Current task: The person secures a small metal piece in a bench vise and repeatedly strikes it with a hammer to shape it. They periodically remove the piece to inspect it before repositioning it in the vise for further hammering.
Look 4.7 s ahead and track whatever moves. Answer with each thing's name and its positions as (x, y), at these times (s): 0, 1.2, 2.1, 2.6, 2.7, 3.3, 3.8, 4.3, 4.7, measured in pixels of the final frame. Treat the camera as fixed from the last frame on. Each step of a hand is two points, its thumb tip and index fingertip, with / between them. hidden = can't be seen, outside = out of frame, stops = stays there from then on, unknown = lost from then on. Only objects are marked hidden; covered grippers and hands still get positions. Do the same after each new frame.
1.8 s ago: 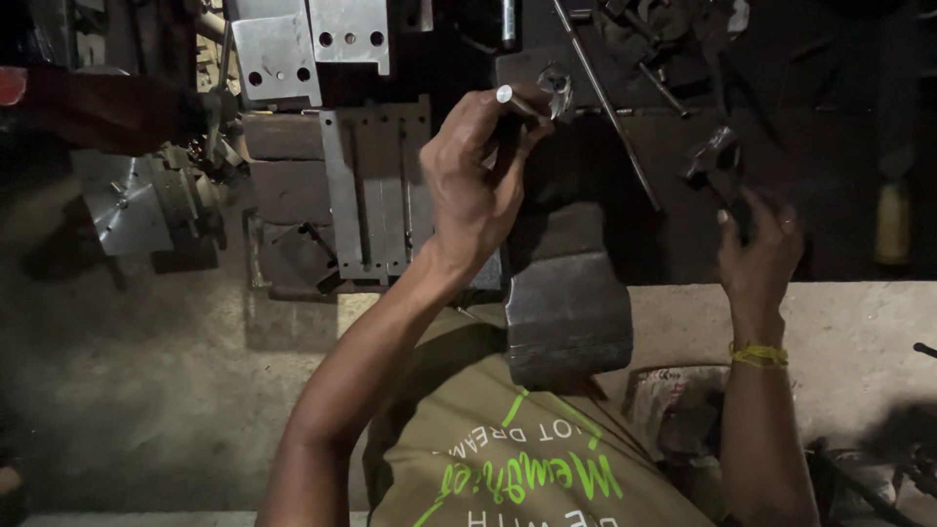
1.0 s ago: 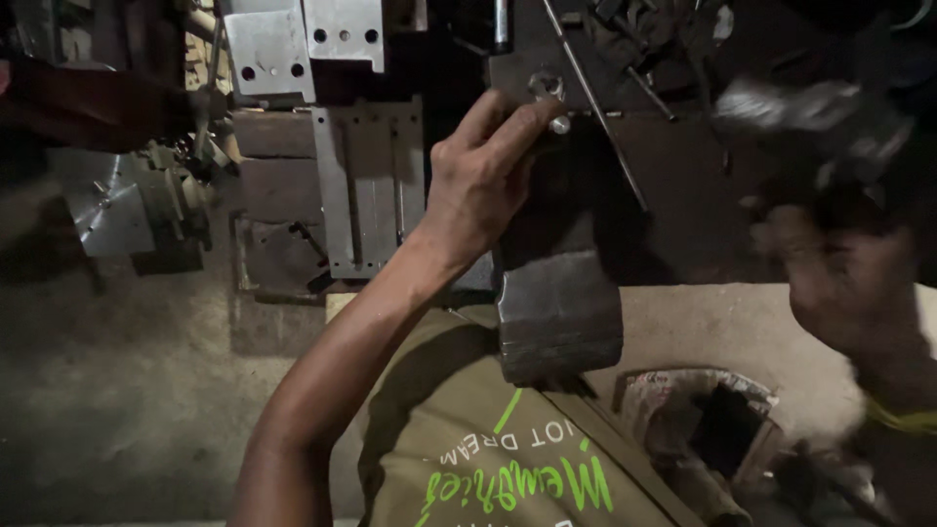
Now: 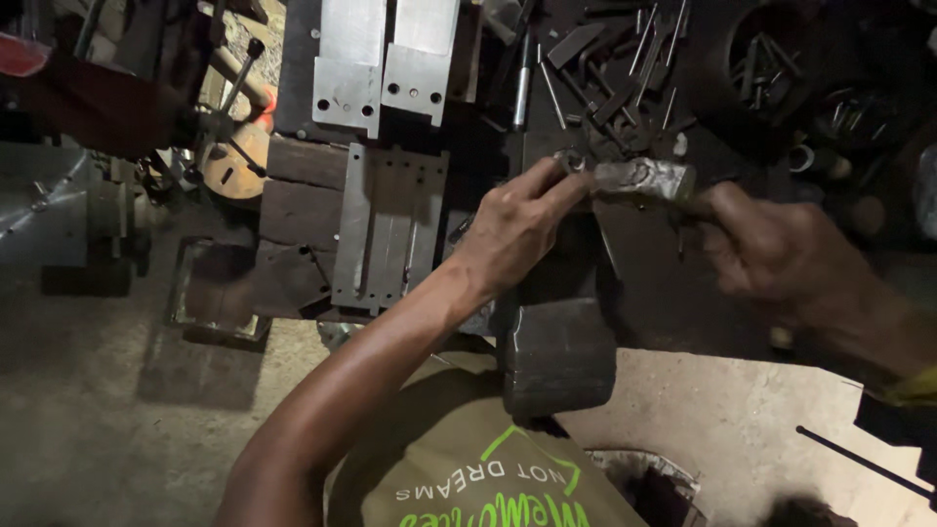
steel-headed hammer: (662, 187) (846, 205) (831, 214) (690, 186) (683, 180) (822, 95) (770, 152) (840, 196) (826, 223)
thin steel punch: (584, 174) (545, 172) (567, 168) (587, 190) (589, 187) (588, 186) (583, 177) (516, 173) (554, 173)
left hand: (556, 198)/(590, 168) (540, 183)/(554, 157) (564, 196)/(576, 165) (559, 193)/(589, 173) (551, 198)/(589, 172) (550, 197)/(590, 167) (564, 186)/(583, 161) (528, 182)/(539, 164) (563, 189)/(568, 168)
right hand: (716, 231)/(702, 206) (833, 271)/(809, 269) (813, 285)/(803, 272) (752, 238)/(736, 218) (728, 223)/(714, 206) (736, 208)/(739, 191) (747, 212)/(748, 198) (838, 242)/(813, 235) (818, 279)/(802, 279)

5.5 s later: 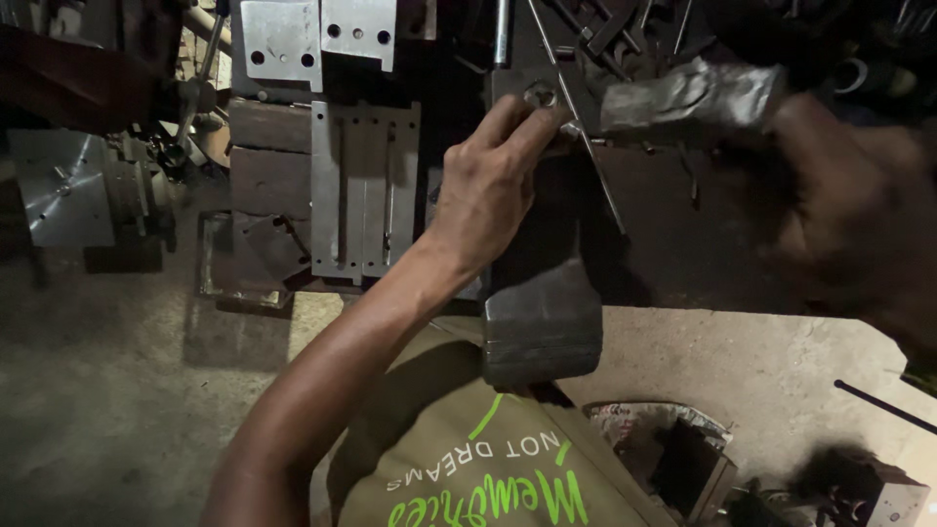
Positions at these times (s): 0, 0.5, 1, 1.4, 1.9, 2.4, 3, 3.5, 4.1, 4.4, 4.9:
steel-headed hammer: (710, 114) (684, 84) (798, 8) (883, 46) (861, 74) (710, 106) (714, 71) (692, 99) (687, 87) (691, 101) (719, 97)
thin steel punch: (565, 127) (569, 134) (564, 111) (500, 112) (536, 113) (576, 115) (589, 106) (582, 120) (588, 121) (589, 124) (591, 133)
left hand: (537, 142)/(572, 112) (530, 146)/(566, 111) (531, 138)/(556, 102) (505, 134)/(519, 103) (544, 140)/(547, 110) (543, 153)/(570, 114) (563, 136)/(586, 101) (559, 137)/(576, 112) (560, 139)/(590, 104) (569, 134)/(596, 100) (559, 145)/(587, 114)
right hand: (708, 178)/(723, 151) (688, 146)/(694, 120) (764, 71)/(782, 110) (856, 107)/(849, 191) (839, 153)/(808, 197) (735, 191)/(727, 112) (758, 146)/(734, 93) (708, 155)/(713, 109) (710, 148)/(708, 110) (705, 148)/(710, 123) (726, 137)/(748, 92)

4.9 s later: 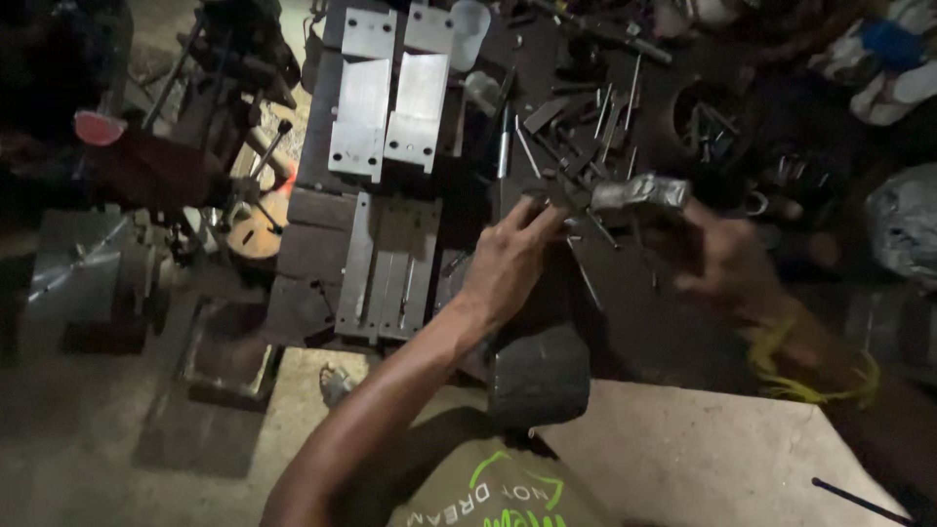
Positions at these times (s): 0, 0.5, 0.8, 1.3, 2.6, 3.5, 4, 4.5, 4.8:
steel-headed hammer: (651, 203) (657, 274) (631, 279) stops
thin steel punch: (565, 221) (466, 217) (443, 239) (400, 246) (445, 251) (473, 236) (471, 216) (477, 236) (472, 229)
small curved shiny metal piece: (534, 198) (534, 198) (534, 198) (520, 199) (481, 232) (505, 222) (489, 201) (506, 216) (495, 218)
left hand: (543, 229)/(562, 208) (481, 225)/(488, 214) (448, 236)/(462, 238) (414, 250)/(426, 257) (481, 265)/(462, 243) (506, 253)/(490, 220) (492, 222)/(486, 207) (498, 247)/(494, 230) (487, 247)/(493, 209)
right hand: (658, 229)/(670, 201) (650, 295)/(667, 289) (625, 272)/(642, 253) (552, 234)/(539, 214) (556, 251)/(555, 248) (572, 264)/(569, 264) (560, 240)/(551, 232) (548, 287)/(567, 247) (552, 278)/(565, 255)

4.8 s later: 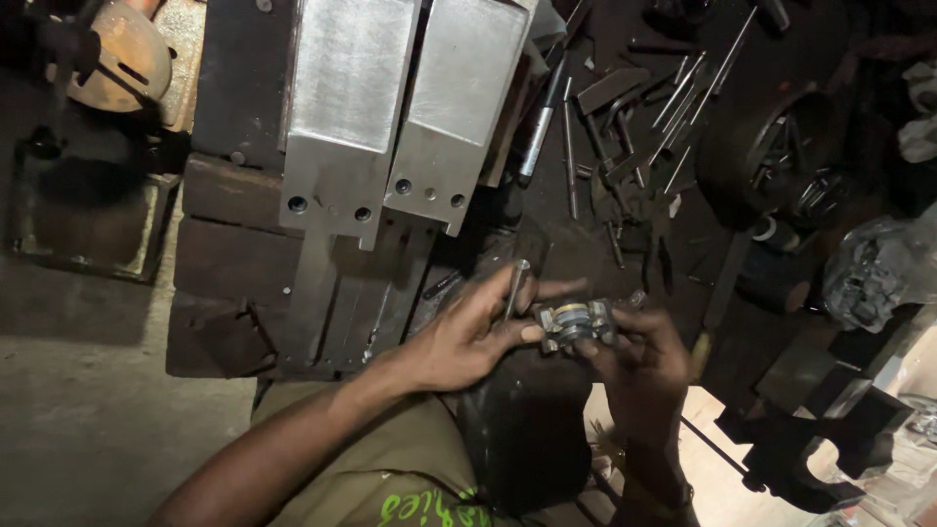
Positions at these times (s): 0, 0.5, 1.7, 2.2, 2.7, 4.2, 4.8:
thin steel punch: (517, 287) (515, 295) (523, 368) (510, 438) (496, 469) (486, 360) (557, 270)
small curved shiny metal piece: (575, 324) (562, 337) (592, 427) (591, 502) outside (570, 421) (614, 338)
left hand: (538, 330)/(557, 266) (532, 333)/(528, 325) (549, 421)/(545, 382) (534, 480)/(555, 421) (548, 516)/(533, 444) (541, 385)/(519, 347) (579, 323)/(563, 298)
right hand: (588, 343)/(613, 320) (585, 356)/(611, 335) (596, 419)/(620, 386) (587, 501)/(597, 414) (593, 522)/(627, 473) (543, 433)/(588, 347) (613, 360)/(670, 298)

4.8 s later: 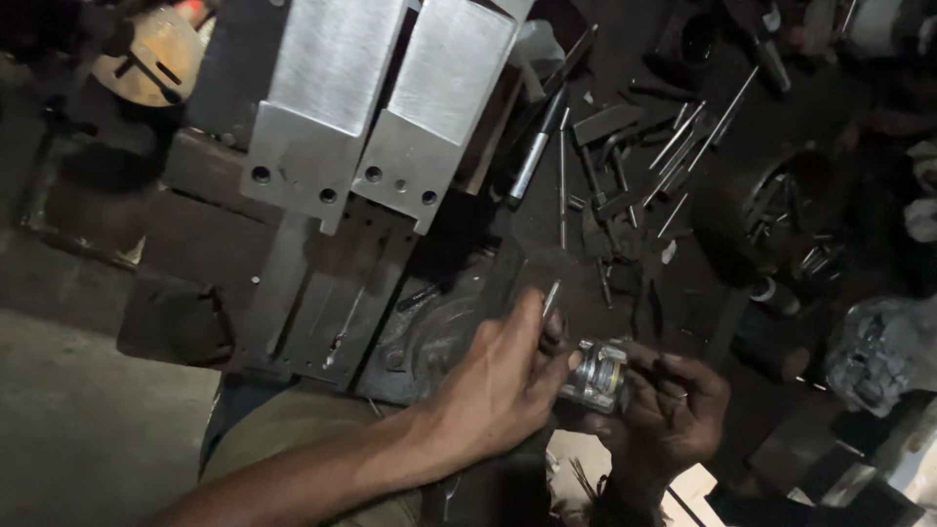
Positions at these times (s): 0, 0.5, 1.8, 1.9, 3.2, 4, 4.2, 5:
thin steel punch: (548, 303) (559, 327) (550, 485) (547, 479) (514, 358) (502, 344) stops
small curved shiny metal piece: (594, 376) (606, 387) (582, 425) (580, 427) (583, 412) (580, 403) (582, 398) (594, 394)
left hand: (563, 361)/(550, 333) (564, 371)/(547, 351) (539, 460)/(551, 442) (527, 460)/(546, 436) (563, 417)/(543, 365) (545, 385)/(517, 361) (548, 389)/(527, 348) (562, 409)/(523, 368)
right hand: (596, 408)/(664, 354) (610, 405)/(651, 373) (607, 455)/(628, 400) (610, 464)/(627, 408) (599, 451)/(631, 389) (600, 449)/(618, 389) (621, 439)/(616, 379) (637, 399)/(595, 360)

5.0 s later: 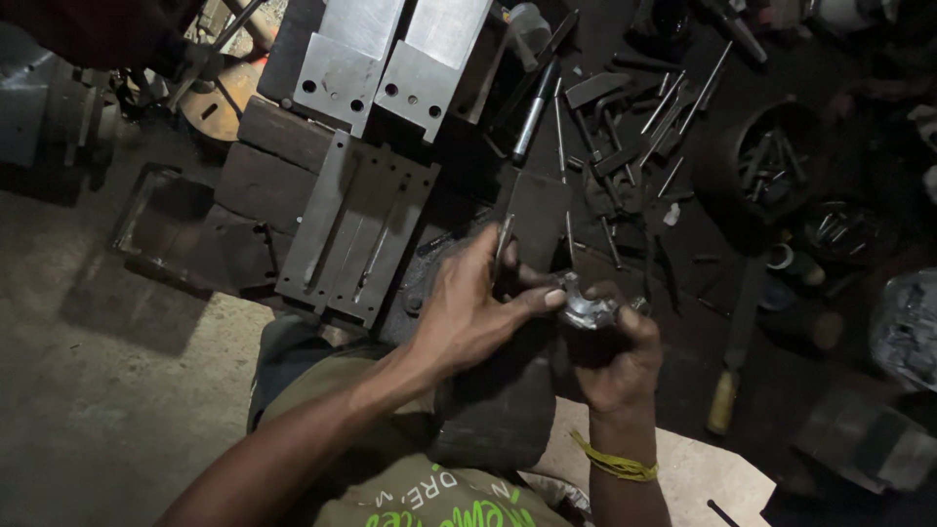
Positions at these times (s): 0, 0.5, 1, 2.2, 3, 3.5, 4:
steel-headed hammer: (641, 307) (641, 307) (641, 307) (641, 307) (654, 332) (654, 312) hidden
thin steel punch: (502, 244) (492, 256) (490, 230) (582, 353) (397, 300) (361, 305) (313, 356)
small curved shiny metal piece: (589, 305) (568, 284) (543, 260) (551, 245) stops
left hand: (554, 296)/(521, 268) (553, 339)/(527, 245) (547, 307)/(527, 227) (560, 359)/(568, 335) (403, 302)/(414, 305) (356, 303)/(376, 298) (303, 357)/(329, 343)
right hand: (629, 311)/(591, 289) (584, 325)/(589, 252) (537, 305)/(565, 232) (578, 362)/(594, 340) (646, 346)/(662, 332) (642, 329)/(656, 319) (530, 285)/(547, 216)

